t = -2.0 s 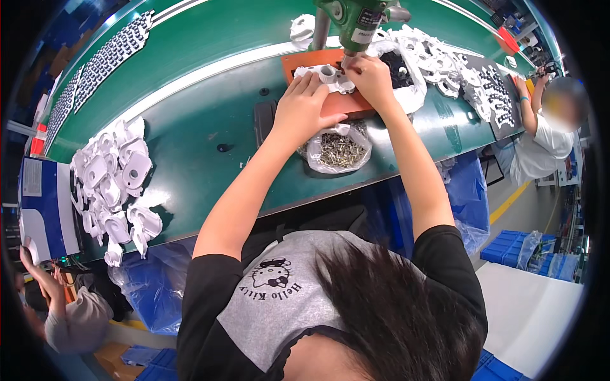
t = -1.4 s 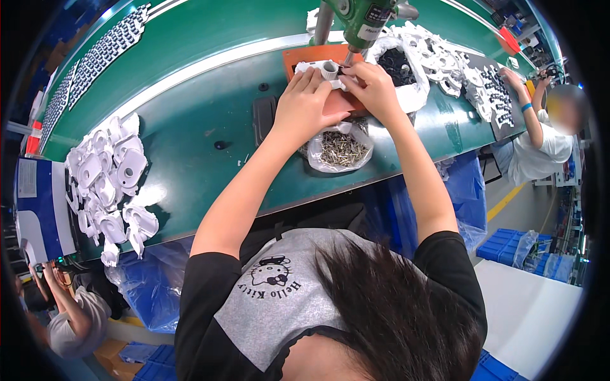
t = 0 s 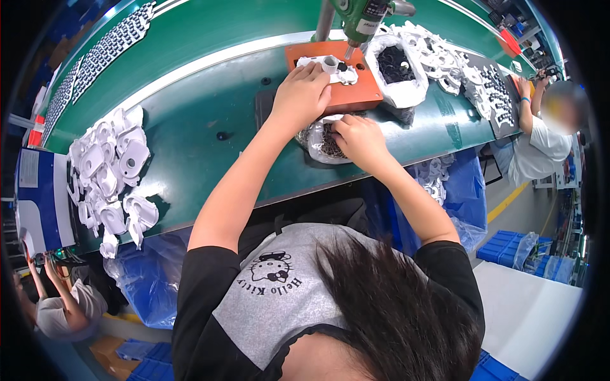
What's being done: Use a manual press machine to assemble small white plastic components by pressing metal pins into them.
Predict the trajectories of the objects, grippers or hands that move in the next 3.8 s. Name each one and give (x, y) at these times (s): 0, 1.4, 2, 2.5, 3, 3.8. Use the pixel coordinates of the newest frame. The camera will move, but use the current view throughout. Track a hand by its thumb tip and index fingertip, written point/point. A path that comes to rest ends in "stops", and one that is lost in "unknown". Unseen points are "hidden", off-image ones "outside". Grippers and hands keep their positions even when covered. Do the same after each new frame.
metal pin: hidden (354, 90) (350, 63) (347, 62) (347, 62) hidden
right hand: (336, 135)/(338, 130) (356, 92)/(355, 87) (354, 58)/(353, 56) (346, 59)/(348, 56) (346, 60)/(349, 54) (356, 78)/(347, 68)

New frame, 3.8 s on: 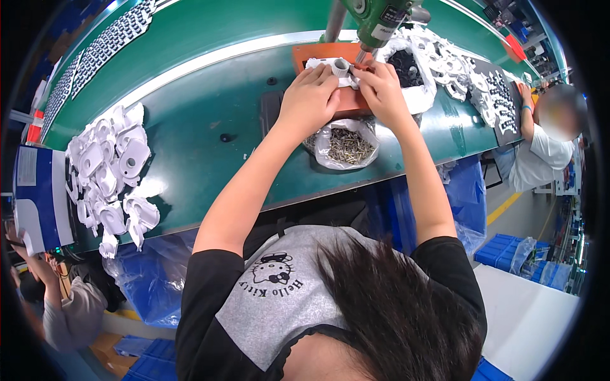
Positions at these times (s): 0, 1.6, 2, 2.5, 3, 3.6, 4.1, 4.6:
white plastic housing assembly: (337, 72) (356, 62) (368, 63) outside stops
press lever with red knob: hidden (477, 66) outside hidden hidden hidden hidden outside
white plastic housing shell: (133, 158) (133, 158) (133, 158) (133, 158) (130, 142) (140, 140) (306, 111) (325, 131)
white plastic plate with hole: hidden hidden hidden hidden hidden (440, 96) (403, 113) (342, 156)
left hand: (336, 89)/(332, 83) (331, 91)/(326, 78) (337, 81)/(329, 52) (228, 69)/(213, 53) (143, 155)/(123, 132) (134, 145)/(131, 141) (303, 108)/(290, 109) (344, 154)/(323, 135)
right hand: (364, 81)/(355, 70) (524, 134)/(513, 111) outside (437, 82)/(435, 73) (427, 88)/(432, 81) (428, 105)/(447, 92) (413, 121)/(408, 102) (345, 139)/(324, 113)

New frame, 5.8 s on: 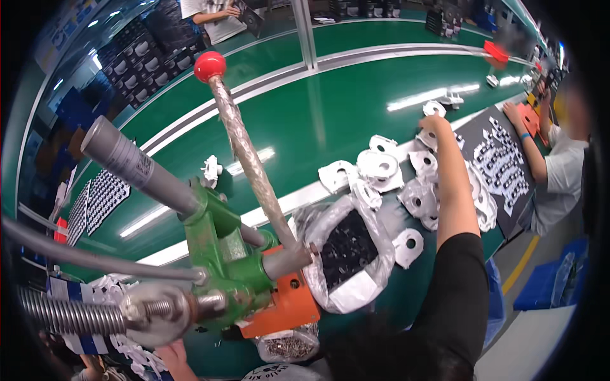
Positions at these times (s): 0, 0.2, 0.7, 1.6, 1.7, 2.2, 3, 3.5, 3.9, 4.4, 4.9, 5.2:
white plastic housing shell: hidden hidden hidden (195, 324) (236, 335) (255, 307) (249, 309) stops
white plastic plate with hole: hidden hidden hidden (200, 304) (248, 304) (272, 274) (273, 280) stops
white plastic plate with hole: (434, 110) (434, 110) (427, 105) (401, 234) (392, 251) hidden hidden hidden hidden hidden hidden hidden
small black plastic piece: hidden hidden hidden hidden hidden hidden (338, 240) (286, 264) (279, 272) (272, 283) stops
metal pin: hidden hidden hidden hidden hidden hidden hidden hidden hidden hidden (298, 306) (289, 268)
left hand: (151, 326)/(153, 315) (152, 323)/(154, 311) (137, 319)/(141, 308) (203, 322)/(189, 312) (247, 323)/(239, 315) (269, 291)/(269, 279) (289, 310)/(272, 284) (289, 310)/(273, 287) (289, 310)/(269, 285) stops
right hand: (423, 130)/(421, 119) (405, 124)/(410, 124) (427, 106)/(430, 102) (410, 181)/(408, 163) (405, 193)/(402, 174) (376, 263)/(375, 250) (341, 234)/(340, 227) (290, 256)/(293, 249) (286, 261)/(290, 256) (300, 331)/(300, 329) (297, 309)/(296, 302) (288, 268)/(285, 252)

